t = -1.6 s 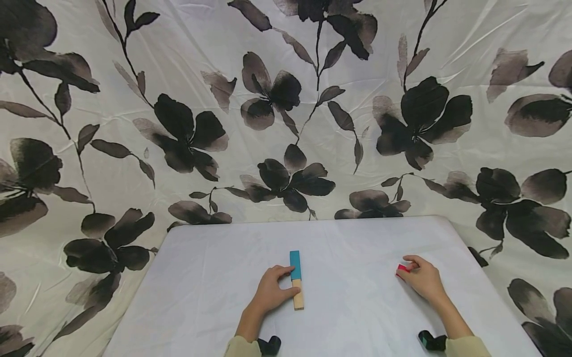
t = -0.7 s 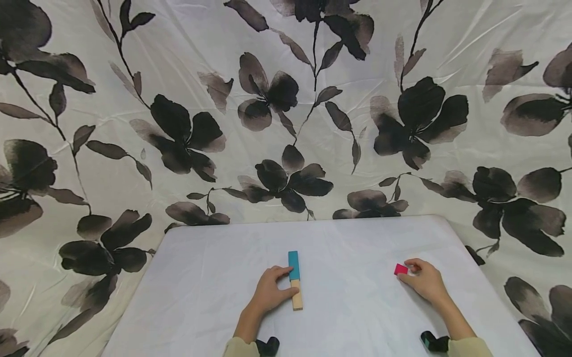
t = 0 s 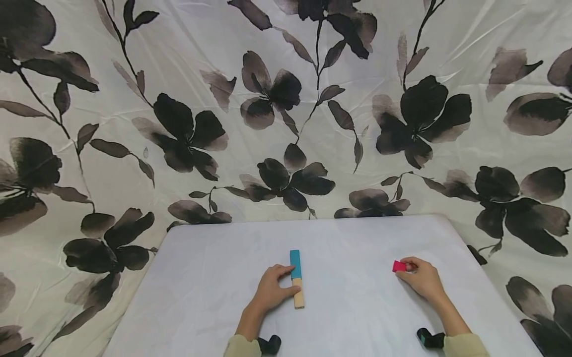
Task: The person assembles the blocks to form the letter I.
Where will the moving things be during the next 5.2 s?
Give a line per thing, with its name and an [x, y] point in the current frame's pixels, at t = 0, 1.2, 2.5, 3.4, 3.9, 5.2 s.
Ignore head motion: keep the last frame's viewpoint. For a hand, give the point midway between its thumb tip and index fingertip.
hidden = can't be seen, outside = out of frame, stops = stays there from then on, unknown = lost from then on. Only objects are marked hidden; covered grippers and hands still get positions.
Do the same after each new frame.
small red cube block: [399, 267] [369, 249] [336, 244] [320, 245] [312, 243] [300, 241]
right hand: [390, 266] [359, 248] [327, 243] [311, 244] [304, 243] [292, 240]

